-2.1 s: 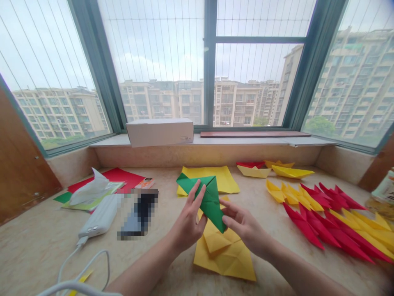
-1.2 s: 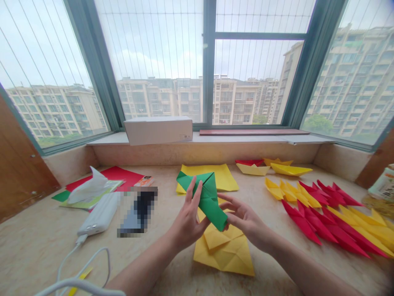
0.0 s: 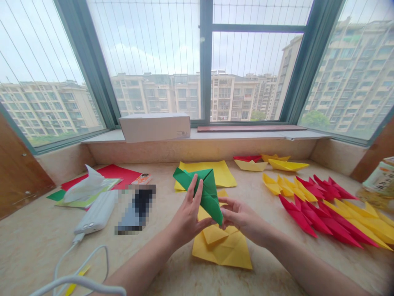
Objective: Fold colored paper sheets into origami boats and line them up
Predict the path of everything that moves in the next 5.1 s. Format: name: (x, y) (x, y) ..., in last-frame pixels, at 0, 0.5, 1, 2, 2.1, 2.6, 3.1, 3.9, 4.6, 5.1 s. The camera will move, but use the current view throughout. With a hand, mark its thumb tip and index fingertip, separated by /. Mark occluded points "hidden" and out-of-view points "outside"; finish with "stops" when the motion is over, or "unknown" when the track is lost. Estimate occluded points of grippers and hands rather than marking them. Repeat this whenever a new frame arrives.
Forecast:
green origami paper boat: (206, 191) (209, 189) (210, 187) (219, 180) (219, 180) (215, 177) (216, 178) (213, 178) (216, 181) (213, 182)
left hand: (215, 219)/(203, 181) (220, 231)/(212, 188) (215, 222)/(214, 188) (202, 193)/(207, 192) (203, 193)/(207, 193) (198, 189)/(201, 192) (199, 191)/(201, 194) (196, 189)/(198, 193) (195, 193)/(200, 195) (199, 191)/(200, 198)
right hand: (219, 210)/(211, 204) (216, 213)/(217, 216) (217, 216)/(211, 224) (240, 186)/(243, 174) (240, 184)/(246, 171) (255, 175)/(248, 174) (249, 178)/(245, 177) (240, 184)/(239, 179) (242, 184)/(239, 180) (235, 190)/(233, 179)

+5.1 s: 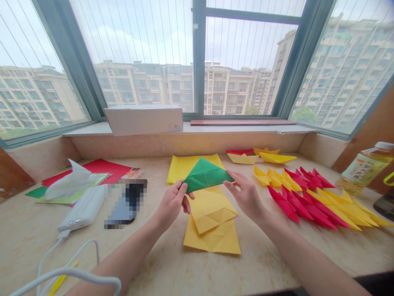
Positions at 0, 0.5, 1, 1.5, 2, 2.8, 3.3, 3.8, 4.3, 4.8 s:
green origami paper boat: (205, 175) (207, 176) (209, 173) (194, 176) (203, 184) (209, 191) (212, 196) (207, 194) (208, 201) (211, 202)
left hand: (191, 184)/(191, 191) (197, 193)/(198, 183) (196, 195)/(197, 180) (206, 200)/(215, 193) (203, 194)/(211, 192) (202, 196)/(196, 179) (204, 198)/(204, 188) (199, 191)/(197, 181) (205, 196)/(209, 198) (208, 207)/(207, 183)
right hand: (226, 182)/(224, 172) (233, 179)/(228, 171) (234, 185)/(229, 181) (209, 213)/(199, 199) (216, 202)/(209, 193) (227, 191)/(222, 191) (226, 189)/(222, 190) (221, 185)/(221, 184) (220, 187)/(216, 185) (220, 185)/(214, 189)

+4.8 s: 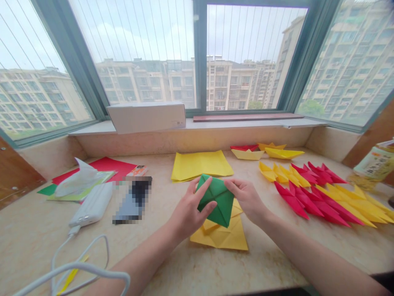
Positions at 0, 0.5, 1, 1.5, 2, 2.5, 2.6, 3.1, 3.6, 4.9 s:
green origami paper boat: (217, 198) (215, 193) (216, 201) (212, 194) (219, 202) (214, 198) (214, 195) (214, 197) (214, 209) (217, 203)
left hand: (214, 203)/(211, 179) (212, 202)/(215, 187) (218, 201)/(220, 204) (209, 192)/(208, 188) (215, 199)/(208, 199) (215, 198)/(210, 196) (214, 198)/(208, 196) (217, 201)/(214, 187) (214, 192)/(209, 200) (205, 188)/(203, 194)
right hand: (225, 182)/(219, 185) (221, 192)/(217, 182) (218, 195)/(225, 204) (221, 192)/(216, 199) (222, 196)/(212, 194) (220, 195)/(217, 192) (220, 195)/(218, 191) (216, 198)/(225, 189) (214, 197)/(215, 193) (228, 183)/(223, 194)

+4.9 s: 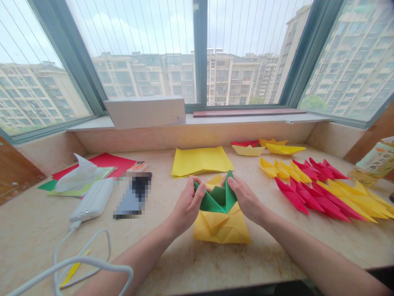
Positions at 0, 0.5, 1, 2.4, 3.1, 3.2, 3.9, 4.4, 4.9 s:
green origami paper boat: (217, 198) (225, 183) (222, 197) (219, 201) (219, 201) (219, 200) (210, 187) (210, 197) (209, 201)
left hand: (205, 184)/(204, 189) (210, 188)/(198, 192) (222, 214)/(217, 180) (216, 203)/(207, 211) (210, 199)/(203, 205) (210, 200)/(203, 206) (205, 197)/(206, 183) (210, 203)/(208, 197) (208, 198)/(206, 200)
right hand: (228, 178)/(223, 189) (251, 165)/(241, 166) (237, 184)/(230, 184) (233, 180)/(231, 201) (238, 178)/(235, 204) (237, 179)/(236, 204) (228, 177)/(223, 179) (218, 203)/(214, 201) (215, 201)/(214, 200)

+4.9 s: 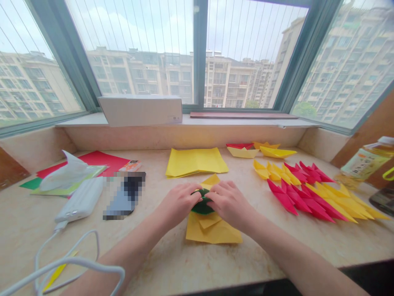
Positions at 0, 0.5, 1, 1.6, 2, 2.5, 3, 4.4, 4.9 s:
green origami paper boat: (203, 202) (201, 198) (204, 184) (268, 148) (296, 129) (245, 139) (293, 140) (277, 157) (280, 159)
yellow origami boat: (261, 170) (261, 170) (261, 170) (261, 170) (261, 170) (261, 170) (261, 170) (261, 170) (258, 163)
left hand: (202, 199)/(200, 201) (200, 198)/(203, 199) (190, 184)/(196, 180) (192, 186)/(193, 189) (195, 188)/(196, 190) (212, 173)/(213, 171) (203, 166)/(203, 167) (226, 167)/(233, 162) (255, 170)/(256, 174)
right hand: (209, 202)/(208, 201) (207, 198)/(211, 202) (214, 188)/(216, 191) (284, 148)/(281, 151) (311, 127)/(307, 130) (258, 134)/(257, 137) (311, 134)/(306, 136) (294, 158)/(291, 160) unknown

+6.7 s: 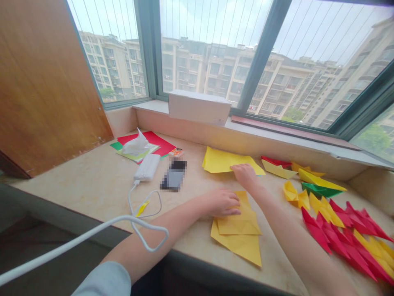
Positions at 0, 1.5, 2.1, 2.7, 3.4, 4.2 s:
yellow paper sheet: (231, 162) (242, 209) (245, 197) (243, 186) (250, 167) (251, 169)
left hand: (240, 215)/(239, 210) (232, 180)/(230, 173) (234, 182)/(234, 175) (229, 176)/(226, 169) (228, 176)/(227, 164) (231, 197)/(236, 188)
right hand: (234, 172)/(231, 172) (267, 188)/(263, 183) (271, 185)/(266, 174) (273, 188)/(273, 172) (272, 186)/(263, 182) (272, 195)/(264, 192)

